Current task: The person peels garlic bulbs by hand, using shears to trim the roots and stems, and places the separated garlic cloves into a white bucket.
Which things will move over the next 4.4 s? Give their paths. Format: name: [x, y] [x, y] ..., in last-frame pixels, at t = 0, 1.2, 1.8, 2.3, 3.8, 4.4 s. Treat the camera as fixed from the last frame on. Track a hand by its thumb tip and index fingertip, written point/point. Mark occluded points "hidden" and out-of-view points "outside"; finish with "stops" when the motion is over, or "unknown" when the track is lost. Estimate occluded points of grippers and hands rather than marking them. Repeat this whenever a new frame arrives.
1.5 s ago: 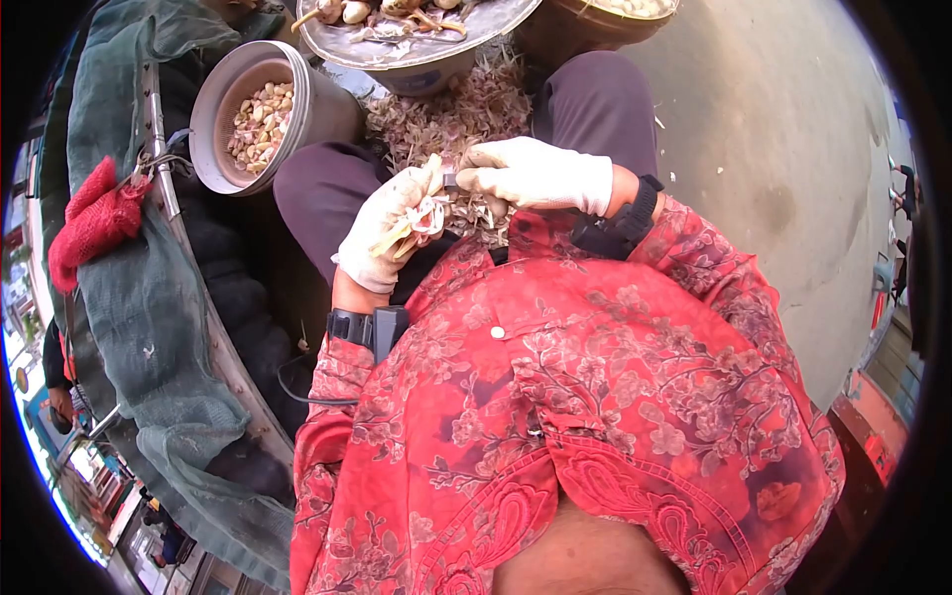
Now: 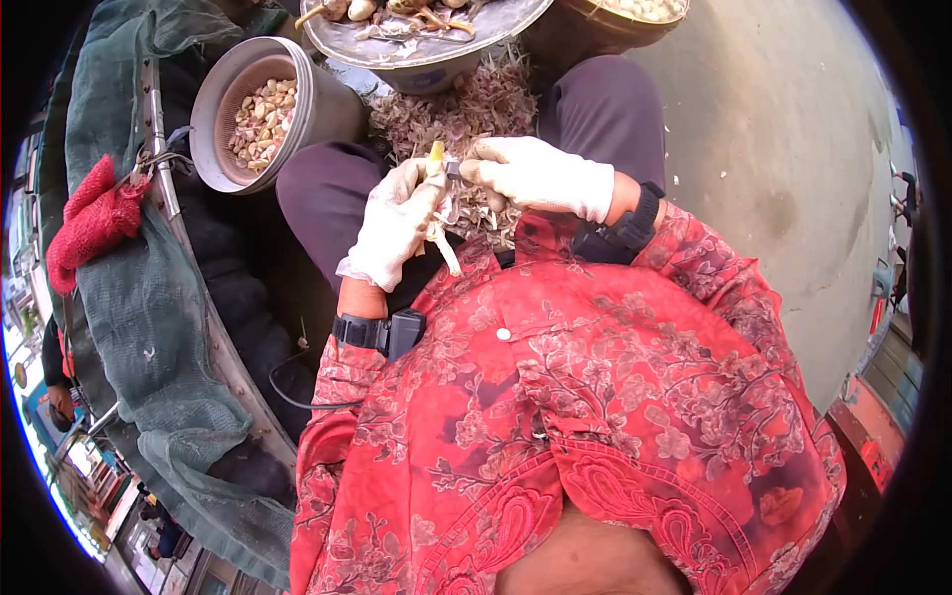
small dark peeling blade: [454, 170] [470, 152] [518, 111] outside [477, 118] [460, 119]
partly peeled garlic bulb remnant: [433, 201] [460, 215] [480, 191] [463, 134] [433, 143] [427, 147]
pale garlic clove: [437, 152] hidden [496, 155] hidden hidden hidden
left hand: [442, 176]/[446, 174] [472, 191]/[487, 180] [493, 170]/[500, 173] [450, 123]/[469, 111] [416, 136]/[437, 136] [418, 144]/[443, 131]
right hand: [463, 170]/[477, 185] [458, 169]/[474, 158] [515, 133]/[514, 148] outside [457, 136]/[473, 106] [446, 144]/[460, 119]

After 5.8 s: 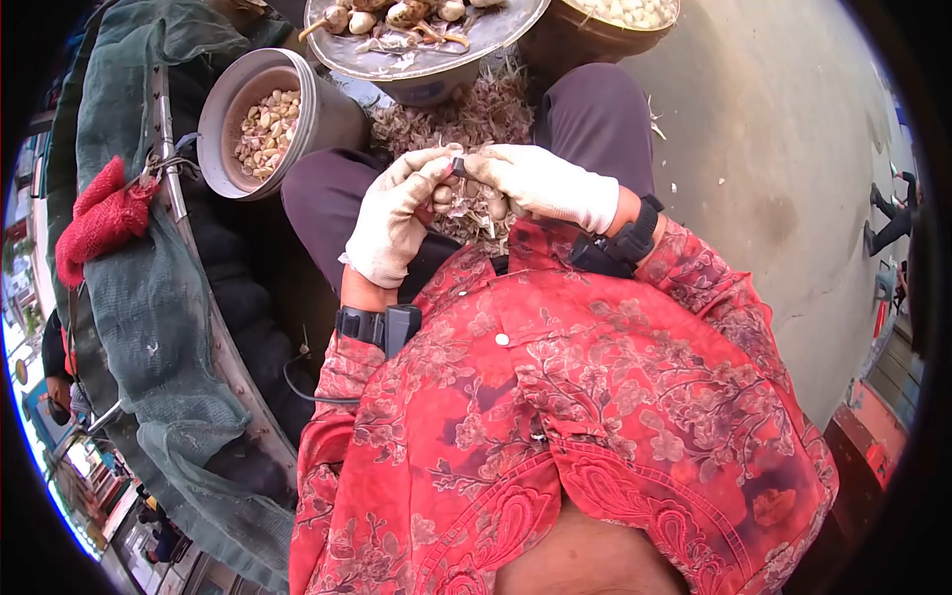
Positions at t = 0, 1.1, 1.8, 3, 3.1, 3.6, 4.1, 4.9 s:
small dark peeling blade: [460, 167] [461, 173] [461, 165] [471, 158] [472, 157] [480, 154] [485, 137] [486, 131]
pale garlic clove: [451, 156] [464, 158] [452, 161] [459, 178] [459, 180] [463, 179] [469, 178] [457, 169]
left hand: [438, 166]/[450, 152] [430, 164]/[463, 155] [444, 167]/[456, 158] [466, 190]/[476, 190] [470, 187]/[471, 200] [473, 186]/[474, 193] [464, 178]/[466, 186] [437, 170]/[448, 181]
right hand: [469, 159]/[477, 191] [468, 172]/[456, 193] [476, 171]/[475, 184] [462, 177]/[468, 162] [467, 174]/[471, 161] [473, 164]/[487, 154] [472, 157]/[467, 160] [477, 142]/[476, 162]

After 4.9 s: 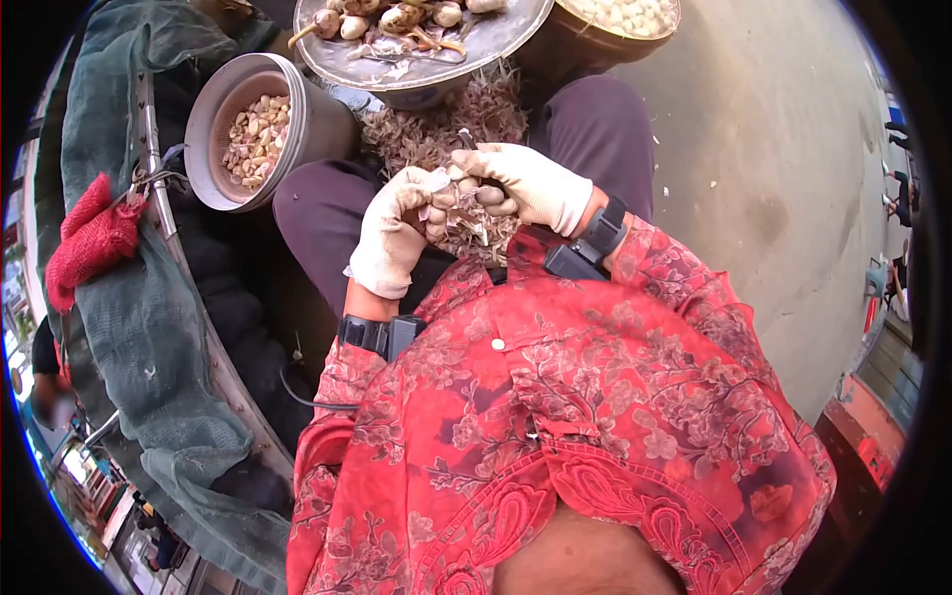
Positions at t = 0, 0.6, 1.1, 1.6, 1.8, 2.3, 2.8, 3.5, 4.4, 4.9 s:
small dark peeling blade: [467, 141] [475, 147] [505, 97] [663, 13] [577, 15] [547, 29] [519, 44] stops
whole garlic bulb with stem: [399, 18] [399, 18] [399, 18] [399, 18] [399, 18] [416, 7] [373, 11] [348, 106] [381, 223] [392, 264]
small knife with orange handle: [396, 57] [396, 57] [396, 57] [396, 57] [396, 57] [396, 57] [396, 57] [395, 29] [444, 207] [432, 296]
pale garlic clove: [439, 180] [457, 166] [479, 122] hidden hidden hidden hidden hidden hidden hidden
left hand: [419, 181]/[431, 191] [460, 170]/[455, 187] [446, 157]/[459, 165] [454, 143]/[454, 175] [434, 137]/[428, 156] [428, 39]/[399, 4] [373, 23]/[378, 26] [323, 104]/[360, 94] [349, 175]/[398, 168] [347, 195]/[392, 193]
right hand: [458, 152]/[458, 172] [460, 156]/[454, 172] [491, 104]/[483, 128] [650, 7]/[645, 10] [564, 17]/[574, 28] [514, 42]/[522, 48] [451, 73]/[462, 63] [427, 61]/[433, 60] [464, 189]/[450, 187] [457, 246]/[449, 241]

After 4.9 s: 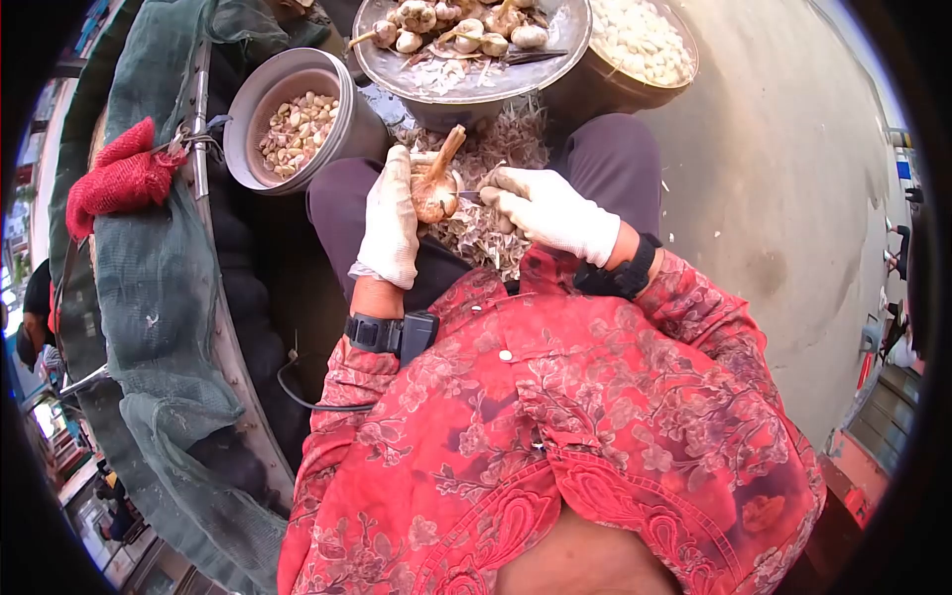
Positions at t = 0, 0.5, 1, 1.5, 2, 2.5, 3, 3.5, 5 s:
whole garlic bulb with stem: [434, 195] [452, 212] [482, 211] [485, 209] [473, 209] [440, 184] [453, 209] [463, 239] [462, 231]
small knife with orange handle: [478, 196] [484, 204] hidden hidden hidden hidden [496, 190] hidden [500, 216]
left hand: [394, 150]/[431, 158] [409, 160]/[456, 172] [470, 168]/[493, 188] [470, 172]/[488, 183] [452, 174]/[483, 177] [415, 152]/[454, 154] [435, 166]/[460, 166] [471, 217]/[479, 201] [443, 185]/[469, 198]
right hand: [490, 201]/[481, 201] [481, 213]/[479, 220] [480, 216]/[483, 225] [481, 207]/[488, 218] [473, 210]/[468, 209] [483, 235]/[493, 214] [498, 196]/[503, 192] [484, 245]/[486, 235] [498, 212]/[497, 211]

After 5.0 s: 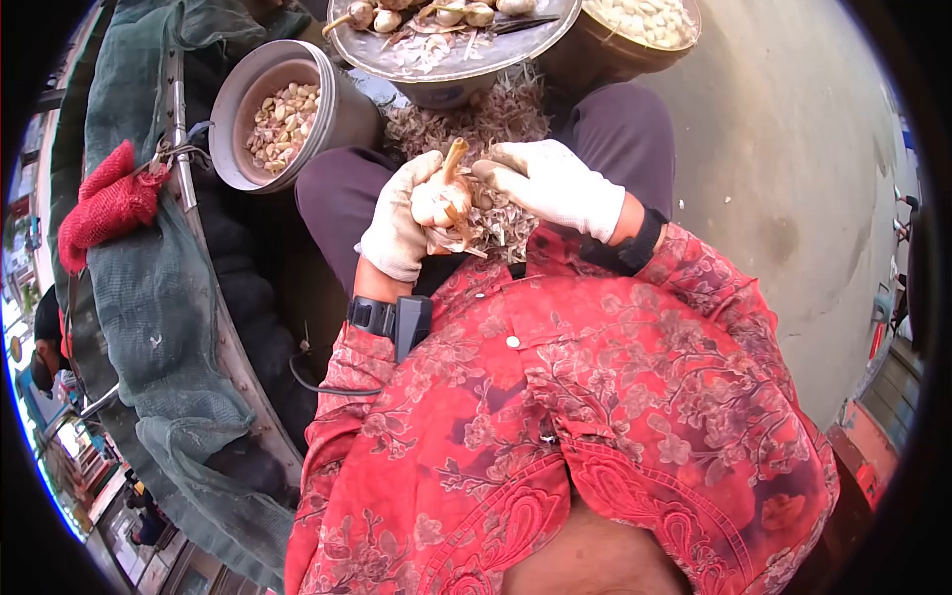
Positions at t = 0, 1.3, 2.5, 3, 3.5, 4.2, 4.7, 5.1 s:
whole garlic bulb with stem: [440, 201] [455, 181] [455, 219] [454, 215] [455, 187] [440, 171] [445, 198] [455, 205]
small knife with orange handle: [482, 177] hidden hidden hidden hidden hidden [482, 197] [488, 208]
left hand: [422, 153]/[454, 164] [442, 150]/[477, 150] [456, 185]/[473, 177] [464, 170]/[485, 181] [438, 159]/[465, 161] [415, 138]/[466, 144] [420, 157]/[458, 164] [436, 158]/[471, 167]
right hand: [486, 175]/[489, 175] [463, 230]/[471, 217] [481, 220]/[492, 216] [486, 221]/[486, 212] [460, 182]/[454, 190] [476, 237]/[488, 221] [482, 194]/[476, 204] [484, 198]/[489, 222]

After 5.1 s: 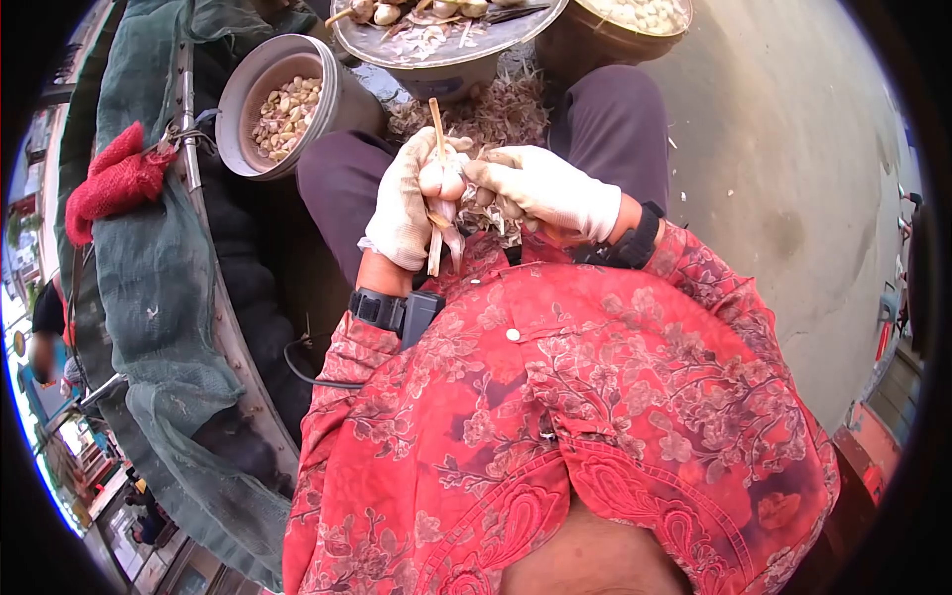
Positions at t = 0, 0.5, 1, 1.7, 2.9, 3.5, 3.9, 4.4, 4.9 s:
whole garlic bulb with stem: [443, 178] [456, 187] [455, 181] [439, 156] [452, 171] [427, 150] [417, 172] [430, 187] [446, 197]
small knife with orange handle: [476, 180] hidden hidden hidden hidden [466, 240] [464, 170] hidden hidden
left hand: [421, 130]/[460, 139] [441, 139]/[468, 146] [443, 139]/[473, 146] [410, 123]/[460, 130] [424, 141]/[452, 144] [406, 127]/[440, 133] [396, 133]/[440, 140] [417, 152]/[440, 154] [436, 169]/[459, 157]
right hand: [469, 169]/[478, 196] [468, 186]/[472, 207] [463, 177]/[462, 203] [471, 221]/[497, 212] [454, 172]/[454, 187] [472, 257]/[495, 243] [463, 179]/[471, 191] [473, 185]/[458, 171] [469, 206]/[476, 209]

